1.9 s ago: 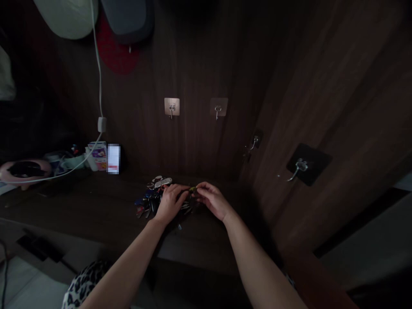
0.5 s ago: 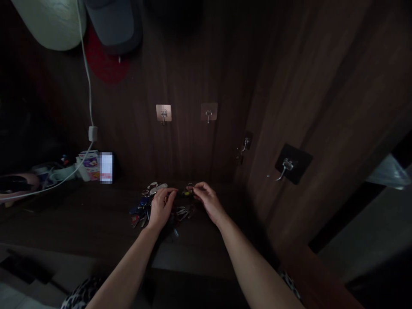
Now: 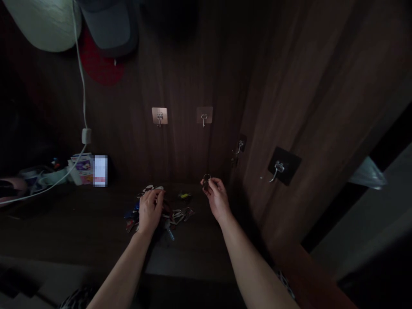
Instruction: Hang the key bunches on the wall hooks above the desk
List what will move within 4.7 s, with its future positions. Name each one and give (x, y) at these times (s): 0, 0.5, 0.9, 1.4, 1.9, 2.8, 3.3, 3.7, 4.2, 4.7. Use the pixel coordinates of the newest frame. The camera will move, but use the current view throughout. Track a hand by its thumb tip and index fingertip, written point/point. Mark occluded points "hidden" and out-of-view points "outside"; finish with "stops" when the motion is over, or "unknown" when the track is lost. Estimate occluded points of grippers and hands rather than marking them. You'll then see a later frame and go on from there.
small key bunch on a metal ring: (206, 181) (219, 178) (227, 162) (233, 154) (234, 158) stops
left hand: (162, 193)/(164, 194) (162, 196)/(163, 194) (163, 197)/(164, 197) (163, 198)/(164, 199) (163, 198)/(164, 199) (163, 198)/(167, 196) (168, 202)/(173, 199) (173, 200)/(176, 197) (174, 199)/(174, 201) (171, 197)/(172, 199)
right hand: (209, 181)/(211, 182) (221, 176)/(224, 177) (226, 160)/(227, 161) (230, 157)/(232, 158) (225, 175)/(227, 175) (189, 199)/(188, 199) (189, 201)/(187, 203) (186, 194)/(185, 197) (181, 197)/(180, 195) (174, 204)/(179, 195)

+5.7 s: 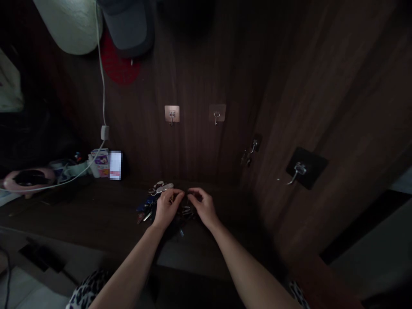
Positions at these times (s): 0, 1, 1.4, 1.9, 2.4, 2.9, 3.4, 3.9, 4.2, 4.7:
small dark key on a ring: (186, 194) (211, 181) (220, 177) (238, 161) (244, 156) (244, 160) stops
right hand: (189, 195)/(188, 191) (212, 182)/(210, 180) (221, 178)/(220, 178) (237, 158)/(237, 160) (243, 156)/(243, 160) (240, 168)/(242, 173) (219, 184)/(220, 185) (196, 198)/(189, 190) (199, 201)/(193, 195) (195, 199)/(190, 191)

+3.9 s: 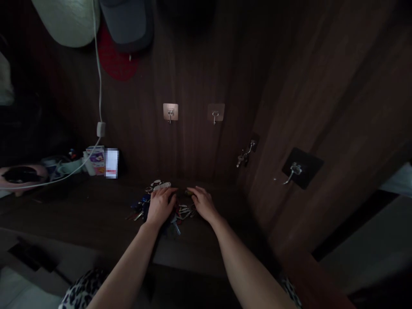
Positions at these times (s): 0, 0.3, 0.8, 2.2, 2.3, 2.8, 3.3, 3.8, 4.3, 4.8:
key with yellow tag: (189, 192) (194, 196) (190, 197) (183, 191) (182, 192) (184, 191) (184, 193) (186, 191) (208, 183) (221, 183)
left hand: (174, 195)/(178, 191) (180, 198)/(184, 195) (182, 199)/(186, 196) (180, 194)/(180, 194) (180, 193)/(180, 194) (180, 194)/(182, 191) (182, 194)/(181, 197) (178, 192)/(179, 194) stops
right hand: (193, 196)/(186, 189) (196, 200)/(190, 193) (192, 198)/(187, 189) (186, 195)/(183, 188) (184, 196)/(182, 190) (185, 197)/(186, 190) (187, 196)/(185, 189) (188, 193)/(187, 190) (208, 180)/(210, 180) (221, 175)/(223, 177)

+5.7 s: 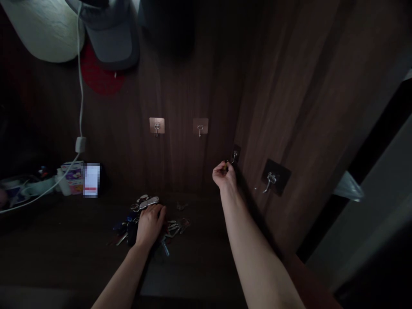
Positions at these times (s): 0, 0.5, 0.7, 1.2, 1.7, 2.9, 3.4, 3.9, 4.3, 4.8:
colorful key bunch with orange carabiner: (164, 238) (164, 238) (164, 238) (164, 238) (162, 228) (165, 238) (161, 224) (153, 220) (154, 218) (168, 221)
left hand: (165, 207)/(166, 212) (164, 207)/(165, 213) (164, 207)/(165, 212) (163, 208)/(165, 211) (163, 205)/(166, 207) (182, 219)/(187, 216) (157, 202)/(161, 200) (141, 202)/(151, 196) (146, 195)/(147, 196) (159, 194)/(163, 188)
right hand: (225, 160)/(226, 163) (224, 169)/(225, 171) (217, 178)/(220, 181) (194, 192)/(195, 191) (187, 201)/(183, 200) (187, 202)/(185, 203) stops

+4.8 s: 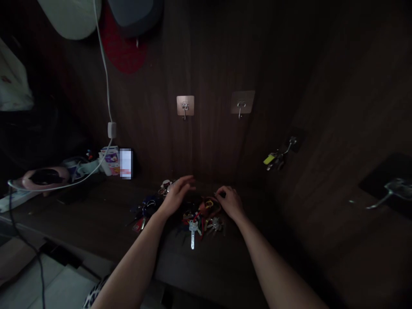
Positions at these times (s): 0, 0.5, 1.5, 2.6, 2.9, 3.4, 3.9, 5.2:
small silver key bunch: (217, 194) (218, 193) (218, 193) (219, 194) (222, 189) (222, 193) (210, 195) (233, 188)
colorful key bunch with orange carabiner: (198, 215) (198, 215) (198, 215) (198, 215) (198, 215) (198, 215) (202, 215) (188, 197)
black key fob with ring: (191, 204) (192, 202) (186, 203) (190, 192) (185, 195) hidden hidden hidden
left hand: (188, 185)/(192, 179) (194, 205)/(196, 197) (186, 201)/(185, 202) (184, 181)/(183, 185) (182, 186)/(181, 188) (198, 191)/(202, 188) (206, 196)/(207, 195) (186, 181)/(181, 182)
right hand: (218, 194)/(217, 195) (218, 193)/(217, 194) (218, 193)/(217, 194) (219, 194)/(218, 194) (222, 188)/(223, 189) (224, 186)/(224, 185) (211, 194)/(212, 194) (232, 183)/(233, 183)

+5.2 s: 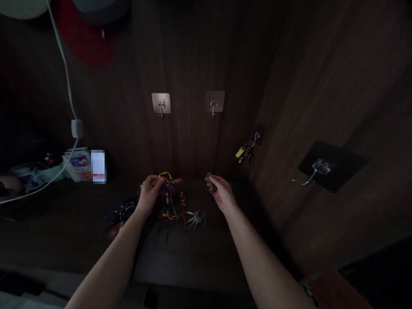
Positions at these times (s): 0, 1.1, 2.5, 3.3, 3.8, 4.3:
small silver key bunch: (210, 181) (220, 175) (244, 153) stops
colorful key bunch with orange carabiner: (168, 194) (188, 195) (184, 200) (177, 204) stops
left hand: (165, 178)/(161, 180) (190, 199)/(194, 198) (176, 190)/(179, 190) (144, 178)/(146, 175) (154, 191)/(155, 181) (142, 181)/(144, 178)
right hand: (209, 176)/(210, 176) (219, 170)/(221, 168) (242, 151)/(242, 150) (193, 189)/(191, 187) (201, 185)/(200, 176) (213, 180)/(211, 175)

